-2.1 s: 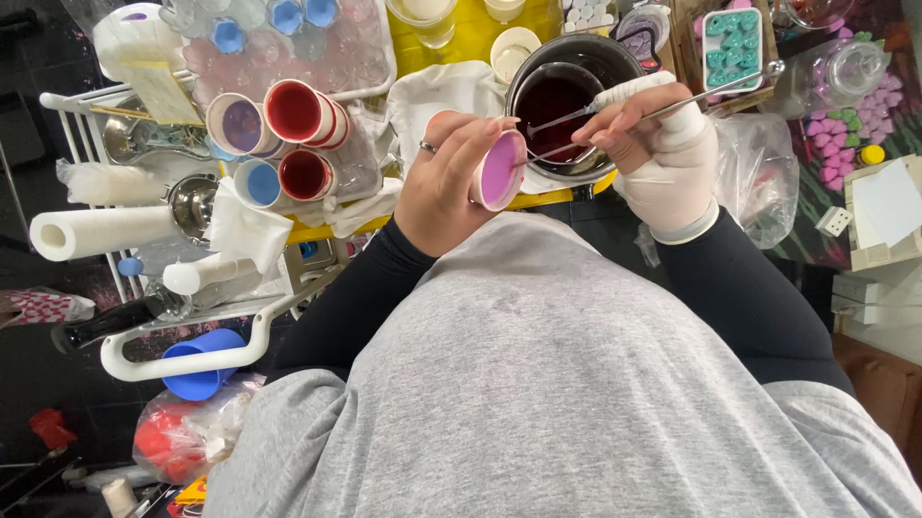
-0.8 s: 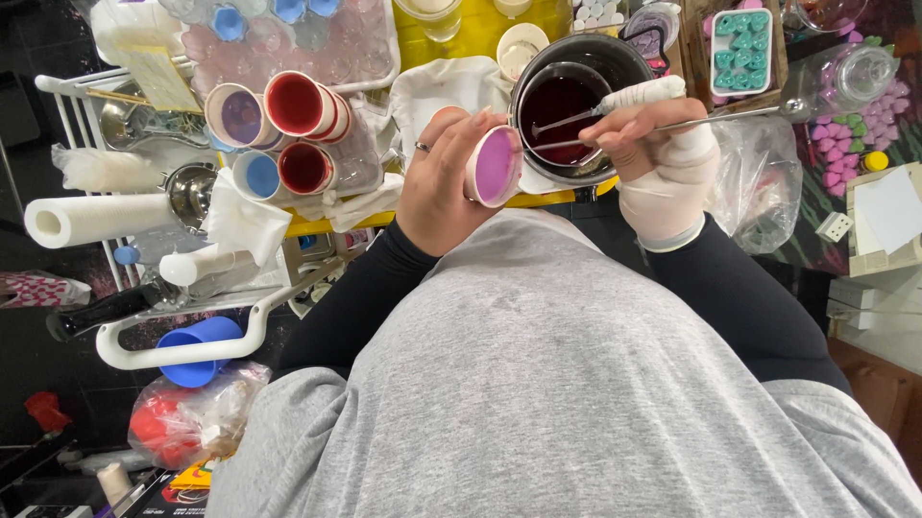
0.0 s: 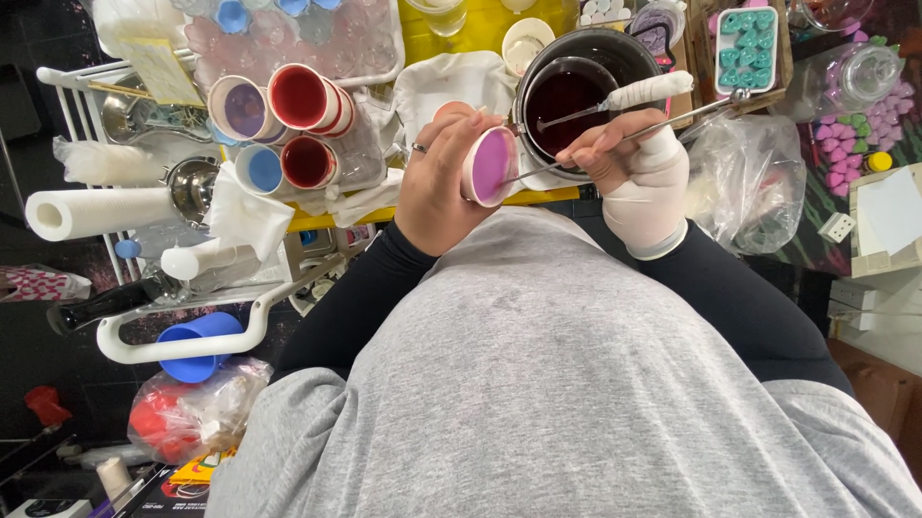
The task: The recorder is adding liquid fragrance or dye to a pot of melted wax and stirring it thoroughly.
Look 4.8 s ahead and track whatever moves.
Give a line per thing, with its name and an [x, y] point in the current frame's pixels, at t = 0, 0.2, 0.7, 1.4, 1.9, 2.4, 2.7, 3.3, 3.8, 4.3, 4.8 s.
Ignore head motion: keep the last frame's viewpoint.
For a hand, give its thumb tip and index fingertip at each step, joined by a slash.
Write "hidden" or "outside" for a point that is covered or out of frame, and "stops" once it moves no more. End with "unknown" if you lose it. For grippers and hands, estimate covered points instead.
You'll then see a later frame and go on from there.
paper cup with pink wax: [490, 165] [488, 165] [495, 156] [518, 119] [529, 135] [532, 132] [537, 132] [534, 132] [534, 126] [536, 130] [498, 126]
long metal stirring spoon: [622, 140] [650, 114] [647, 112] [731, 100] [627, 128] [606, 148] [606, 155] [615, 141] [623, 134] [616, 140] [661, 128]
left hand: [512, 181]/[479, 110] [514, 180]/[474, 111] [521, 170]/[483, 100] [555, 171]/[503, 43] [540, 180]/[542, 71] [546, 181]/[544, 69] [553, 186]/[549, 69] [554, 190]/[539, 64] [560, 187]/[529, 52] [554, 178]/[545, 65] [514, 156]/[459, 44]
right hand: [581, 155]/[604, 147] [613, 125]/[639, 113] [622, 113]/[643, 109] [681, 100]/[708, 104] [589, 131]/[600, 133] [595, 152]/[592, 151] [596, 155]/[588, 156] [589, 138]/[597, 145] [590, 135]/[603, 138] [601, 141]/[599, 145] [619, 129]/[637, 127]

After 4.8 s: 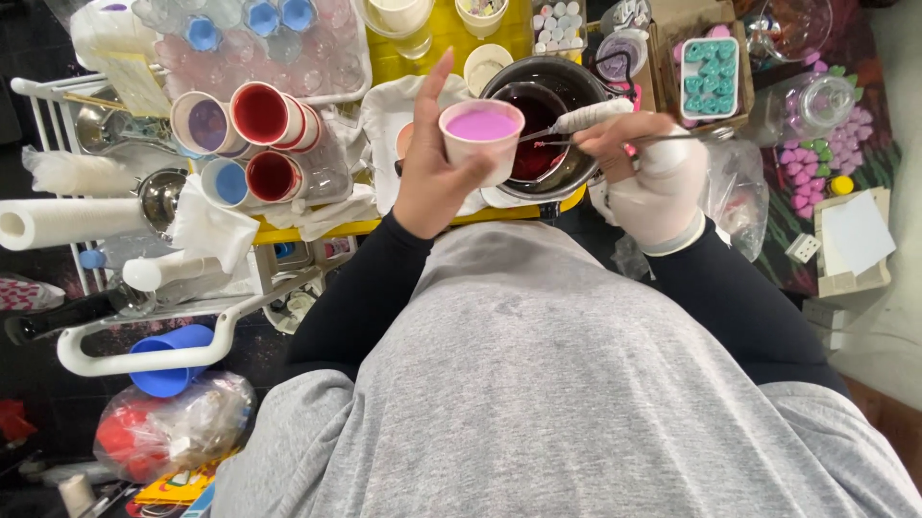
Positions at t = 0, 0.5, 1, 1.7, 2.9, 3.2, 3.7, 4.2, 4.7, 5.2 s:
paper cup with pink wax: [481, 135] [494, 126] [519, 124] [471, 135] [398, 195] [376, 188] stops
long metal stirring spoon: [631, 140] [626, 95] [637, 63] [611, 107] [653, 145] [649, 156] [638, 133] [642, 118] [660, 149] [649, 163]
paper cup with blue wax: [225, 181] [225, 181] [225, 181] [225, 181] [225, 181] [225, 181] [225, 181] [185, 185] [217, 173] [400, 59]
left hand: [493, 163]/[442, 56] [527, 173]/[471, 57] [543, 181]/[520, 58] [460, 140]/[441, 65] [403, 222]/[383, 166] [387, 224]/[357, 169] [259, 212]/[181, 171] [234, 197]/[152, 179] [274, 205]/[155, 131] [378, 72]/[398, 19]
right hand: [592, 140]/[608, 138] [610, 98]/[629, 83] [601, 86]/[616, 78] [597, 104]/[612, 96] [639, 151]/[653, 146] [641, 170]/[655, 161] [638, 140]/[647, 138] [657, 132]/[655, 129] [657, 149]/[672, 150] [617, 143]/[640, 151]

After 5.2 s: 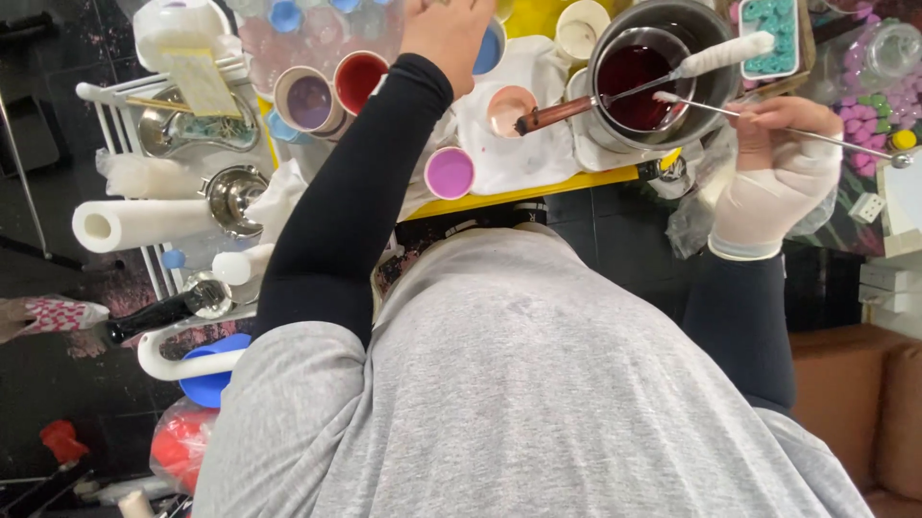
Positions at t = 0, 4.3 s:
paper cup with blue wax: [487, 48] [451, 128]
left hand: [462, 63]/[486, 8] [395, 212]/[333, 188]
right hand: [742, 111]/[771, 117] [798, 126]/[794, 132]

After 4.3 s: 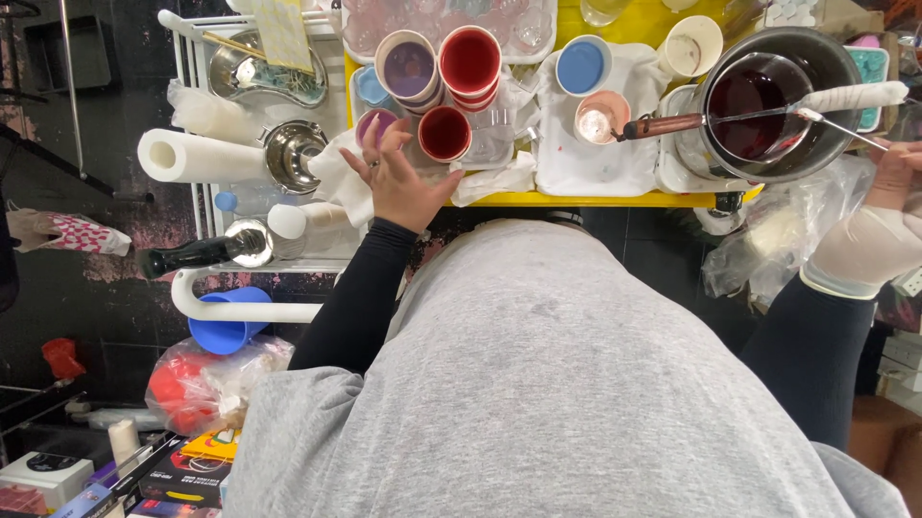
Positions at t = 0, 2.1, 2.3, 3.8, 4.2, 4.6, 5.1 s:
long metal stirring spoon: [876, 144] hidden hidden hidden hidden hidden [898, 145]
paper cup with red wax: [444, 134] [428, 141] [426, 144] [391, 132] stops
left hand: [458, 172]/[405, 134] [452, 161]/[397, 139] [451, 162]/[395, 141] [415, 148]/[360, 135] [416, 151]/[361, 137] [431, 163]/[352, 142] [489, 172]/[465, 142]

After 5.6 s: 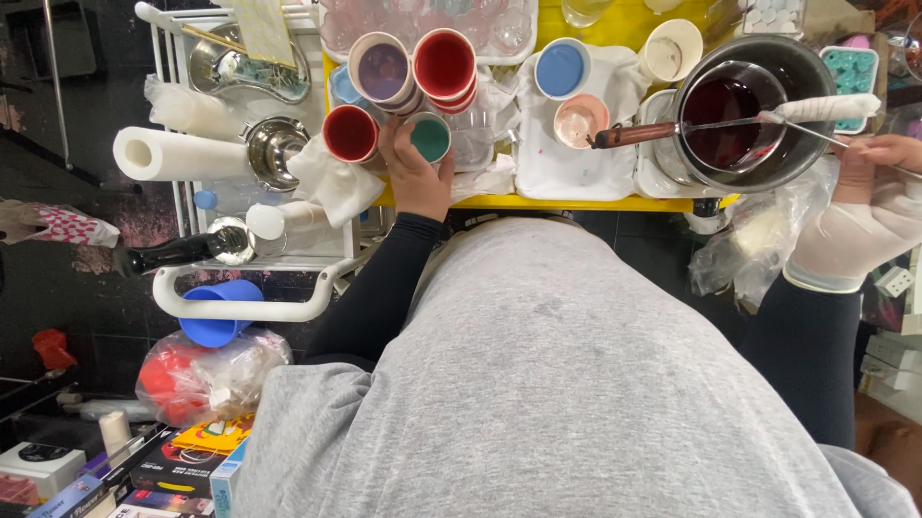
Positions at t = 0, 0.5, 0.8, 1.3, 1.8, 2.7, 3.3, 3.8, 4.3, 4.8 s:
long metal stirring spoon: [857, 150] [887, 129] [881, 138] [862, 130] [889, 126] [901, 75] [911, 61] outside outside outside
paper cup with teal wax: [426, 138] [448, 156] [545, 99] [556, 65] stops
left hand: [447, 153]/[411, 125] [476, 171]/[425, 157] [561, 132]/[528, 60] [565, 100]/[556, 28] [546, 88]/[548, 39] [742, 131]/[740, 124] [732, 139]/[721, 135] [684, 123]/[719, 56] [654, 97]/outside [659, 87]/outside
right hand: [856, 148]/[863, 150] [867, 122]/[888, 130] [839, 130]/[864, 136] [822, 125]/[851, 131] [886, 115]/[910, 119] [846, 77]/[878, 74] [884, 58]/[901, 66] [917, 68]/outside [905, 81]/[919, 90] [915, 80]/outside

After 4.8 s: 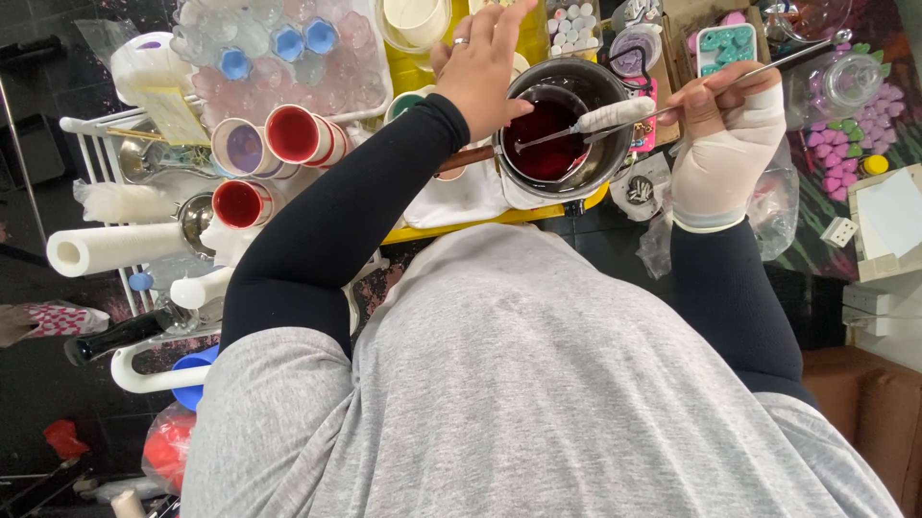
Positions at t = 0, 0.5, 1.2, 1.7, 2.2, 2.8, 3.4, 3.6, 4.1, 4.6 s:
long metal stirring spoon: [716, 88] [718, 93] [706, 91] [728, 39] [713, 79] [692, 31] [517, 32] [520, 39] [508, 35] [520, 28]
left hand: [521, 110]/[530, 4] [508, 86]/[553, 2] [421, 101]/[504, 95] [475, 121]/[513, 106] [547, 126]/[535, 111] [419, 127]/[447, 96] [349, 233]/[362, 217] [351, 234]/[360, 217] [354, 224]/[363, 208] [369, 226]/[363, 209]
right hand: [698, 83]/[713, 90] [700, 88]/[714, 95] [734, 76]/[720, 77] [768, 38]/[736, 44] [750, 59]/[723, 70] [722, 9]/[692, 24] outside outside outside/[519, 5] outside/[544, 8]

